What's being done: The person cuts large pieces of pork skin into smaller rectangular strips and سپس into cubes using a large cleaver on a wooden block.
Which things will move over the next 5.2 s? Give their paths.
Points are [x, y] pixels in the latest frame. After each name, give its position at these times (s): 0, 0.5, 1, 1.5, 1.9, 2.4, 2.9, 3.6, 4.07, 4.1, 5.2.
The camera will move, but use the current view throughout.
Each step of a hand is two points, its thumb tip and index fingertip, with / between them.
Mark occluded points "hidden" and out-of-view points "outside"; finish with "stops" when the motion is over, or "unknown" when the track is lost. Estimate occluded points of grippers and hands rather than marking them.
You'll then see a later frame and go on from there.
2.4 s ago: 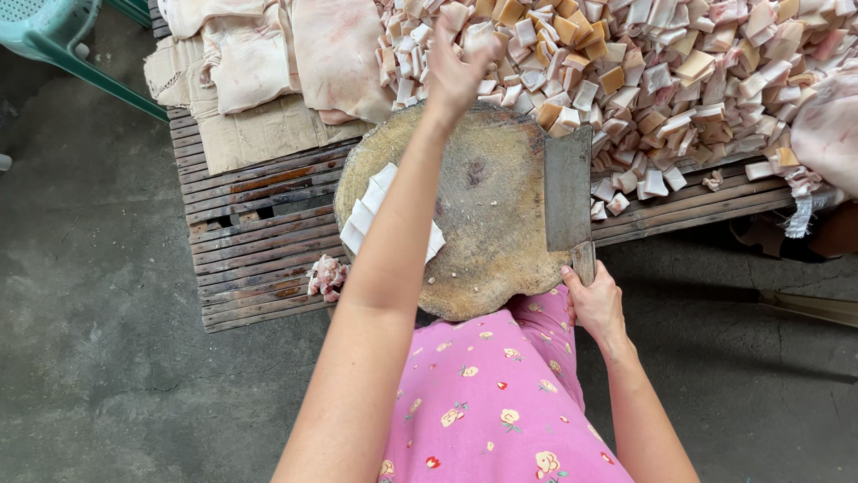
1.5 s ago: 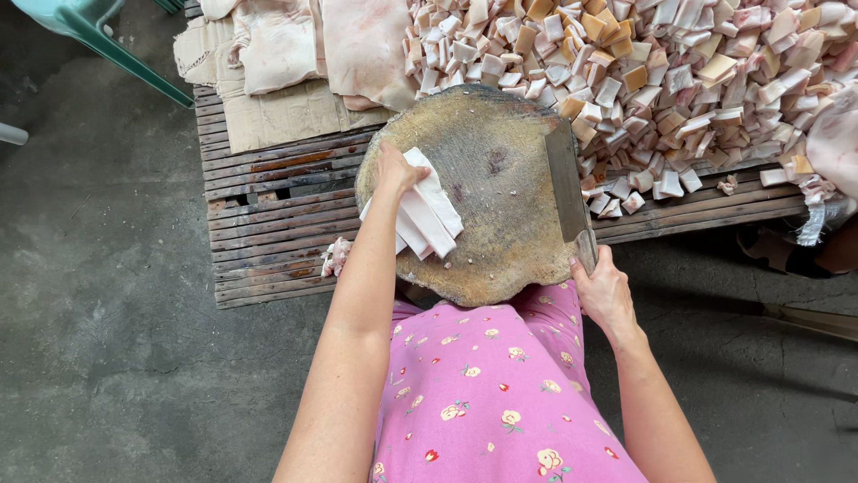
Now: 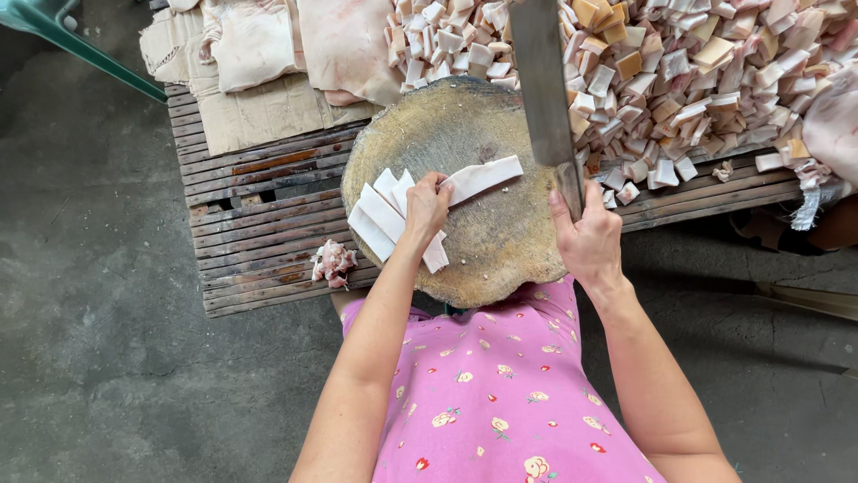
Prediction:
large steel cleaver: [544, 94] [528, 123] [505, 153] [477, 156] [472, 126] [496, 130] [484, 175] [524, 167] [484, 156] [484, 157] [492, 147]
white pork skin strip: [480, 177] [474, 182] [468, 186] [468, 187] [466, 189] [454, 181] hidden hidden hidden hidden hidden
white pork skin strip: [417, 217] [417, 217] [417, 217] [417, 217] [417, 217] [417, 217] [425, 225] [458, 181] [456, 182] [456, 184] [447, 177]
left hand: [449, 184]/[446, 179] [451, 184]/[447, 181] [454, 183]/[450, 182] [457, 185]/[452, 185] [456, 185]/[453, 189] [437, 174]/[437, 164] [428, 203]/[408, 183] [428, 177]/[421, 168] [423, 189]/[421, 185] [423, 189]/[421, 185] [423, 182]/[421, 174]
right hand: [554, 200]/[567, 198] [544, 210]/[559, 210] [526, 218]/[541, 222] [500, 226]/[518, 224] [494, 224]/[511, 222] [512, 218]/[526, 216] [514, 243]/[530, 244] [539, 234]/[555, 241] [510, 218]/[528, 219] [508, 221]/[527, 221] [517, 215]/[537, 217]

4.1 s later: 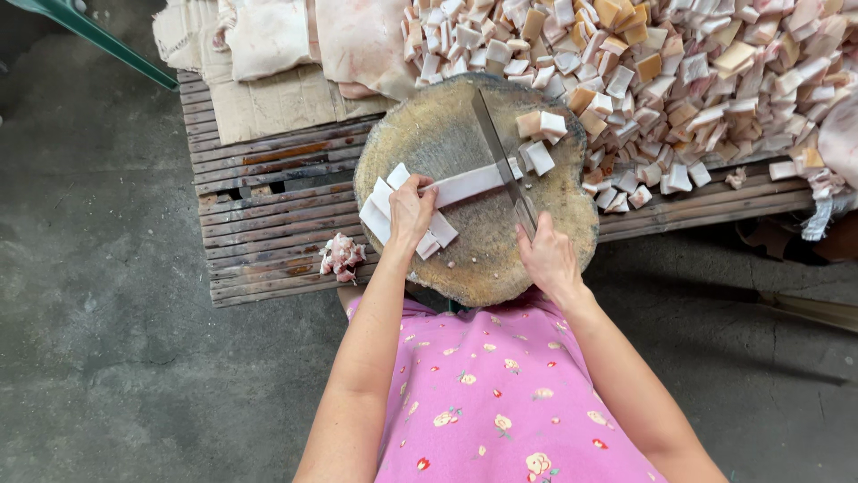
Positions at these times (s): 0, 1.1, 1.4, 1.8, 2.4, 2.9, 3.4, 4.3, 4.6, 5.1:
large steel cleaver: [497, 156] [505, 146] [519, 186] [506, 155] [541, 239] [514, 154] [544, 125] [490, 196] [509, 160] [477, 185]
white pork skin strip: [471, 182] [461, 174] [464, 193] [472, 197] [467, 199] [479, 193] [473, 195] [476, 199] [468, 195] [464, 202]
left hand: [433, 186]/[431, 182] [433, 179]/[431, 170] [434, 188]/[434, 184] [437, 199]/[447, 190] [427, 193]/[430, 187] [441, 192]/[442, 186] [448, 192]/[449, 187] [455, 192]/[455, 188] [453, 190]/[457, 186] [465, 199]/[458, 187]
right hand: [519, 221]/[537, 222] [528, 216]/[547, 218] [537, 258]/[558, 253] [522, 219]/[545, 210] [565, 309]/[583, 296] [527, 249]/[548, 242] [545, 247]/[561, 241] [515, 261]/[533, 249] [530, 248]/[547, 248] [508, 254]/[520, 254]

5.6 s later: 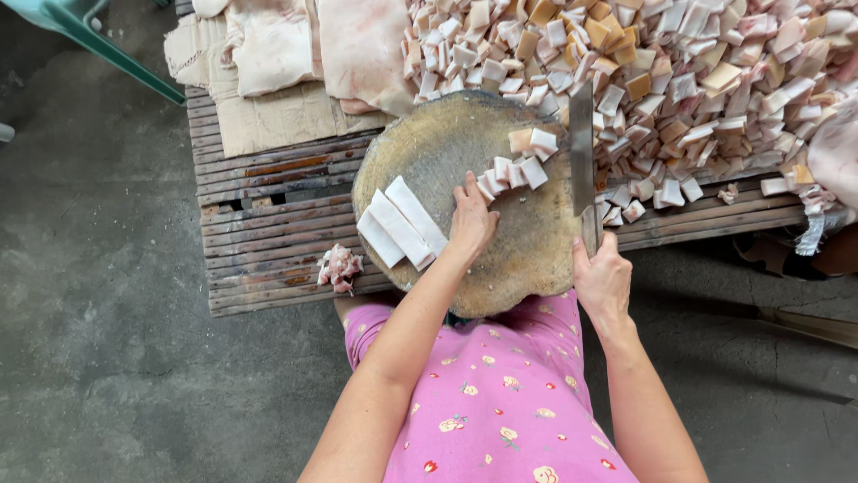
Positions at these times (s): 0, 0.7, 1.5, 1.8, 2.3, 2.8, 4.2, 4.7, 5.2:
large steel cleaver: [583, 164] [587, 37] [530, 172] [538, 206] [552, 197] [568, 199] [506, 170] [493, 175] [495, 147]
white pork skin strip: [417, 216] [417, 216] [417, 216] [417, 216] [433, 227] [500, 201] [479, 203] [487, 203] [487, 200]
handful of pork skin squares: [519, 165] outside hidden hidden hidden hidden hidden hidden hidden
single white pork skin square: hidden [529, 155] [466, 175] hidden hidden hidden hidden hidden hidden
left hand: [497, 215]/[465, 172] [515, 47]/outside [464, 179]/[458, 173] [481, 64]/[476, 12] [416, 202]/[401, 187] [484, 185]/[487, 171] [458, 202]/[452, 197] [472, 200]/[466, 198] [473, 198]/[470, 199]
right hand: [574, 238]/[593, 240] [571, 145]/[582, 147] [556, 256]/[567, 230] [554, 287]/[565, 275] [570, 270]/[584, 268] [569, 272]/[585, 271] [525, 235]/[544, 236] [511, 239]/[533, 236] [510, 235]/[527, 231]

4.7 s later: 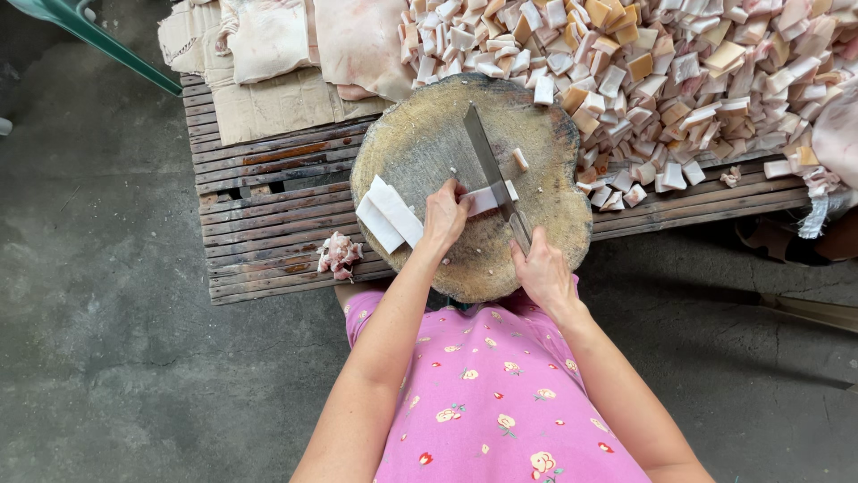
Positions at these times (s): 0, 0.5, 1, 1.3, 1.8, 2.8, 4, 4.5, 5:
large steel cleaver: [491, 169] [492, 142] [510, 146] [485, 203] [522, 183] [528, 134] [522, 151] [503, 163] [462, 196]
white pork skin strip: [397, 213] [397, 213] [397, 213] [401, 214] [470, 194] [470, 201] [487, 194] [485, 194] hidden
left hand: [470, 194]/[463, 193] [470, 193]/[468, 194] [420, 167]/[424, 146] [386, 201]/[366, 187] [444, 181]/[438, 159] [447, 204]/[442, 201] [474, 191]/[476, 185] [477, 189]/[474, 185] [410, 206]/[389, 183]
right hand: [509, 234]/[531, 231] [508, 230]/[525, 225] [530, 239]/[544, 230] [516, 267]/[533, 269] [540, 255]/[560, 256] [543, 225]/[558, 225] [537, 231]/[550, 239] [525, 233]/[539, 238] [496, 257]/[511, 247]

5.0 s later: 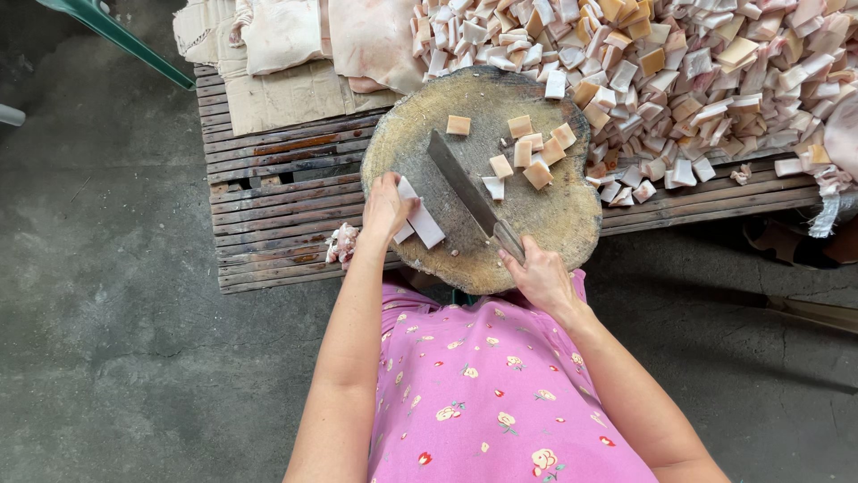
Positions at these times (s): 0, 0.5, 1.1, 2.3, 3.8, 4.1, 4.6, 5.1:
large steel cleaver: [468, 190] [524, 163] [486, 164] [466, 175] [509, 176] [510, 164] [485, 165] [472, 163]
white pork skin strip: [418, 213] [475, 185] [461, 189] [458, 185] hidden hidden hidden hidden
white pork skin strip: [399, 231] [399, 231] [399, 231] [399, 231] [439, 224] [462, 194] [452, 191] [451, 191]
left hand: [416, 200]/[395, 177] [456, 182]/[449, 177] [441, 194]/[438, 187] [451, 189]/[451, 186] [447, 196]/[438, 194] [448, 191]/[444, 187] [446, 194]/[442, 189] [451, 192]/[449, 188]
right hand: [501, 252]/[516, 242] [537, 231]/[556, 233] [508, 229]/[529, 223] [492, 237]/[511, 232] [528, 248]/[549, 237] [530, 235]/[545, 242] [508, 233]/[528, 231] [496, 231]/[514, 226]

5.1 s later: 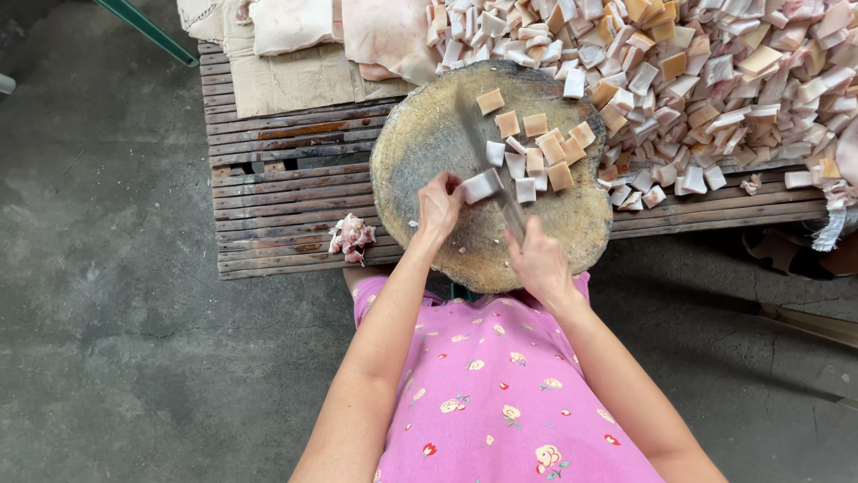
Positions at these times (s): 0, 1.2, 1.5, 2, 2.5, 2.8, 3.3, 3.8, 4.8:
large steel cleaver: [485, 158] [574, 132] [600, 132] [613, 84] [533, 175] [581, 60] [556, 154] [556, 148] [577, 159]
handful of tan and white pork skin squares: [538, 153] [538, 153] [568, 120] outside hidden hidden hidden hidden hidden
large pink pork skin slab: [389, 27] [389, 27] [389, 27] [389, 27] [389, 27] [389, 27] [390, 10] outside [469, 185]
left hand: [460, 186]/[458, 182] [493, 175]/[477, 155] [568, 187]/[539, 124] [545, 45]/outside outside [369, 75]/[365, 73] [405, 54]/[415, 66] outside [388, 186]/[378, 194]
right hand: [505, 228]/[524, 224] [574, 213]/[590, 213] [590, 206]/[610, 201] [594, 170]/[607, 166] [584, 220]/[597, 207] [605, 109]/[624, 98] [564, 209]/[581, 207] [565, 211]/[586, 206] [578, 229]/[592, 230]

